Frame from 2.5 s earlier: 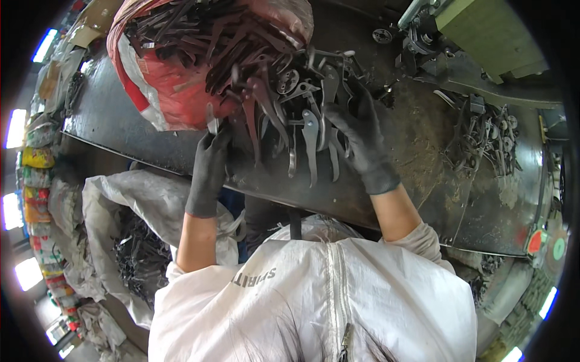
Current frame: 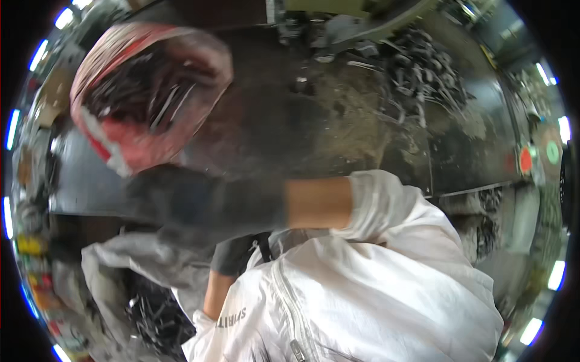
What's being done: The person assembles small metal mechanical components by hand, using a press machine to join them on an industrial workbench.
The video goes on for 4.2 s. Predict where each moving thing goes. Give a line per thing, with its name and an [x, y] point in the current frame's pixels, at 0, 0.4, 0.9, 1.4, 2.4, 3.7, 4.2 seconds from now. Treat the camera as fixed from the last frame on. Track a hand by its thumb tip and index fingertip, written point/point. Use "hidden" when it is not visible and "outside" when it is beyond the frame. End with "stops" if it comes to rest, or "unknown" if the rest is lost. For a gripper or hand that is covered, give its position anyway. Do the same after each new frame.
metal punch pliers body: hidden hidden [355, 88] [336, 81] [317, 69] [321, 97] [268, 121]
metal pliers handle: hidden [279, 116] [309, 73] [309, 75] [305, 77] hidden hidden
metal pliers handle: hidden hidden hidden hidden hidden [308, 76] [268, 89]
left hand: [261, 217]/[261, 208] [278, 127]/[283, 134] [305, 81]/[306, 88] [313, 70]/[318, 77] [213, 64]/[219, 60] [329, 87]/[324, 85] [282, 88]/[281, 90]
right hand: [159, 232]/[125, 216] [410, 92]/[391, 82] [349, 69]/[343, 67] [329, 70]/[324, 68] [333, 83]/[329, 75] [329, 87]/[328, 78] [427, 85]/[435, 73]

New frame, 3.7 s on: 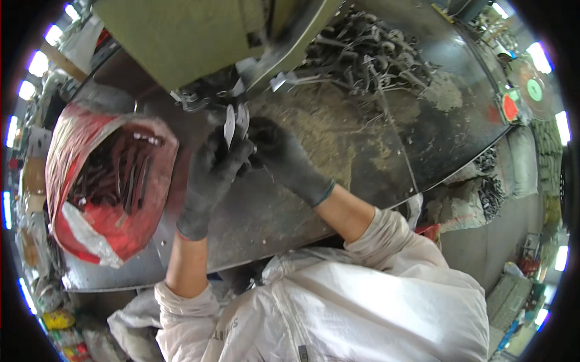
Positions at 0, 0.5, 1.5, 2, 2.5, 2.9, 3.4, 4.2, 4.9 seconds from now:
metal punch pliers body: [249, 149] [208, 197] stops
metal punch pliers body: hidden [366, 56] [241, 126] [237, 137] [230, 129] [211, 200] stops
metal pliers handle: [233, 127] [207, 148] [237, 139] [248, 150] [226, 145] [218, 204] stops
metal punch pliers body: hidden hidden hidden hidden hidden hidden [340, 70] [249, 119] [244, 121]
metal pliers handle: hidden hidden hidden hidden hidden hidden [131, 168] [225, 125] [234, 129]
left hand: [247, 144]/[244, 141] [211, 153]/[214, 151] [150, 163]/[145, 158] [143, 181]/[132, 178] [138, 180]/[127, 177] [139, 185]/[133, 185] [124, 164]/[130, 153] [220, 134]/[231, 137] [236, 130]/[245, 133]
right hand: [253, 137]/[251, 124] [365, 79]/[370, 61] [260, 130]/[256, 124] [257, 140]/[255, 136] [252, 142]/[249, 129] [319, 82]/[318, 76] [360, 81]/[355, 74] [255, 120]/[249, 111] [249, 124]/[247, 123]

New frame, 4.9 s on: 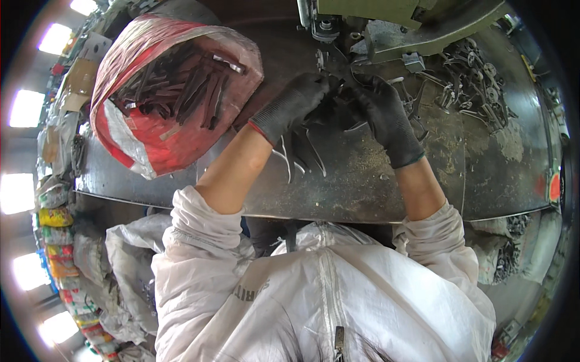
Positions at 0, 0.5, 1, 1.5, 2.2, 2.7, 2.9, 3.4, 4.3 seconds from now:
metal punch pliers body: [349, 80] [343, 84] [345, 89] [339, 116] [308, 125] [285, 132] [285, 132] [285, 132] hidden
metal pliers handle: [332, 83] [319, 99] [336, 112] hidden hidden hidden hidden hidden hidden
metal punch pliers body: hidden hidden hidden hidden [356, 79] [351, 81] [349, 81] [346, 88] hidden
metal pliers handle: hidden hidden [207, 73] [359, 86] [334, 74] [328, 97] [329, 97] [343, 114] hidden
metal pliers handle: hidden hidden hidden hidden hidden hidden hidden [252, 71] [328, 79]
left hand: [336, 85]/[339, 92] [212, 83]/[204, 72] [215, 83]/[208, 78] [352, 101]/[348, 104] [337, 79]/[330, 80] [241, 74]/[238, 69] [210, 93]/[206, 84] [249, 67]/[245, 58] [321, 84]/[320, 89]
right hand: [352, 85]/[347, 84] [354, 93]/[347, 88] [352, 98]/[347, 96] [350, 123]/[341, 109] [361, 92]/[360, 81] [358, 99]/[355, 88] [356, 94]/[353, 84] [360, 104]/[355, 96] [375, 73]/[376, 74]

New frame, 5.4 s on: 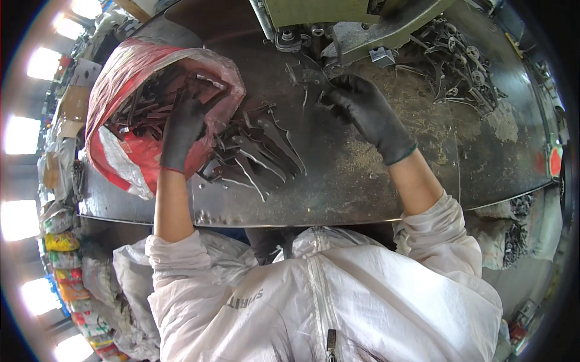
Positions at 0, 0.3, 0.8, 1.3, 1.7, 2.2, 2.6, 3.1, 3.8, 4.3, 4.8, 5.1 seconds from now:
metal pliers handle: [304, 98] [311, 115] [320, 119] hidden hidden hidden hidden hidden hidden hidden hidden hidden
metal punch pliers body: hidden hidden hidden hidden [427, 67] [338, 84] [327, 90] [327, 82] [337, 122] hidden hidden hidden
metal pliers handle: hidden [220, 91] [283, 90] [330, 102] [299, 99] [312, 83] [301, 109] [303, 101] hidden hidden hidden hidden
metal punch pliers body: hidden hidden hidden hidden hidden hidden hidden hidden hidden [406, 63] [329, 87] [332, 89]
metal pliers handle: hidden hidden hidden hidden hidden hidden hidden hidden [341, 95] [299, 86] [309, 85] [308, 105]
left hand: [205, 108]/[201, 104] [223, 93]/[227, 85] [280, 115]/[280, 111] [329, 95]/[327, 98] [304, 94]/[298, 100] [316, 81]/[315, 85] [282, 85]/[282, 86] [190, 106]/[193, 102] [334, 127]/[331, 115] [303, 97]/[301, 107] [309, 91]/[309, 94] [238, 81]/[234, 77]
right hand: [329, 87]/[328, 86] [329, 95]/[330, 96] [334, 96]/[334, 99] [362, 85]/[367, 75] [430, 73]/[436, 60] [340, 90]/[336, 79] [337, 98]/[333, 91] [338, 98]/[333, 90] [335, 110]/[329, 95] [409, 81]/[407, 71] [337, 100]/[334, 85] [342, 108]/[338, 93]

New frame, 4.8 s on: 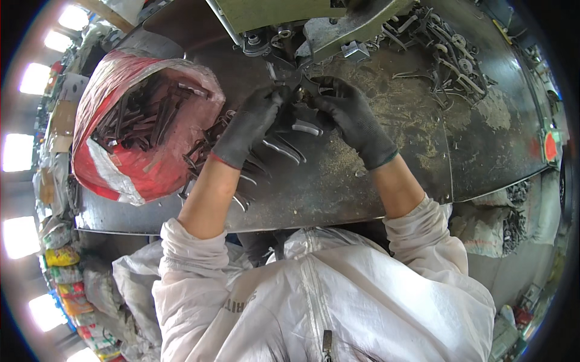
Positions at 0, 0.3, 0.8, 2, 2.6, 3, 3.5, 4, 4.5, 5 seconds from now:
metal pliers handle: [288, 86] [289, 106] [287, 111] hidden hidden hidden hidden hidden hidden hidden
metal punch pliers body: hidden hidden hidden hidden [364, 65] [311, 83] [312, 88] [308, 89] [309, 132] hidden
metal pliers handle: hidden hidden hidden [282, 92] [272, 93] [290, 87] [288, 107] [300, 116] hidden hidden
metal punch pliers body: hidden hidden hidden hidden hidden [352, 122] [352, 122] [352, 122] [352, 122] [353, 94]
metal pliers handle: hidden hidden hidden hidden hidden hidden hidden hidden [309, 101] [284, 91]
left hand: [288, 92]/[289, 95] [218, 87]/[215, 83] [173, 114]/[166, 115] [290, 113]/[280, 109] [276, 109]/[269, 114] [289, 94]/[287, 92] [244, 90]/[241, 86] [178, 115]/[175, 116] [301, 137]/[301, 111] [279, 101]/[278, 107]
right hand: [316, 99]/[314, 84] [323, 107]/[318, 91] [318, 110]/[317, 92] [415, 69]/[413, 55] [375, 70]/[372, 60] [316, 92]/[310, 83] [317, 100]/[312, 91] [317, 107]/[314, 99] [307, 114]/[305, 104] [350, 94]/[346, 84]

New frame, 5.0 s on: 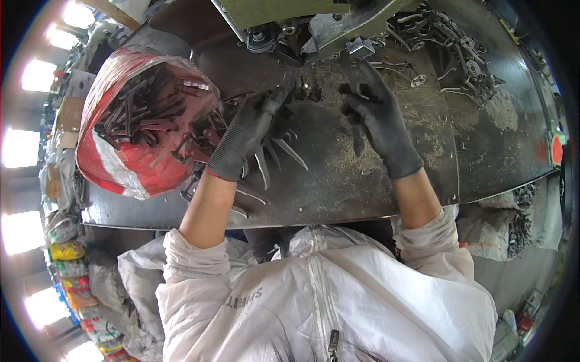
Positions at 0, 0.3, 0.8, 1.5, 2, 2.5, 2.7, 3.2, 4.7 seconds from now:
metal punch pliers body: [355, 91] [318, 79] [314, 78] [306, 84] [297, 80] [315, 92] [302, 93] [256, 148] [256, 148]
metal pliers handle: [285, 89] [289, 82] [286, 82] [284, 102] [275, 97] [307, 117] [319, 133] hidden hidden
metal punch pliers body: [394, 70] [394, 70] [394, 70] [394, 70] [394, 70] [394, 70] [394, 70] [366, 81] [313, 86]
metal pliers handle: hidden hidden hidden hidden hidden [188, 105] [306, 106] [274, 87] [297, 107]
left hand: [281, 99]/[280, 104] [286, 87]/[283, 87] [289, 83]/[291, 84] [272, 83]/[268, 82] [160, 133]/[157, 125] [193, 106]/[183, 94] [293, 132]/[283, 114] [274, 100]/[272, 105] [193, 78]/[195, 73]
right hand: [353, 91]/[348, 81] [327, 86]/[322, 79] [322, 90]/[319, 75] [318, 99]/[314, 90] [316, 93]/[314, 84] [321, 107]/[318, 95] [315, 109]/[309, 92] [360, 82]/[360, 73] [324, 96]/[321, 87]

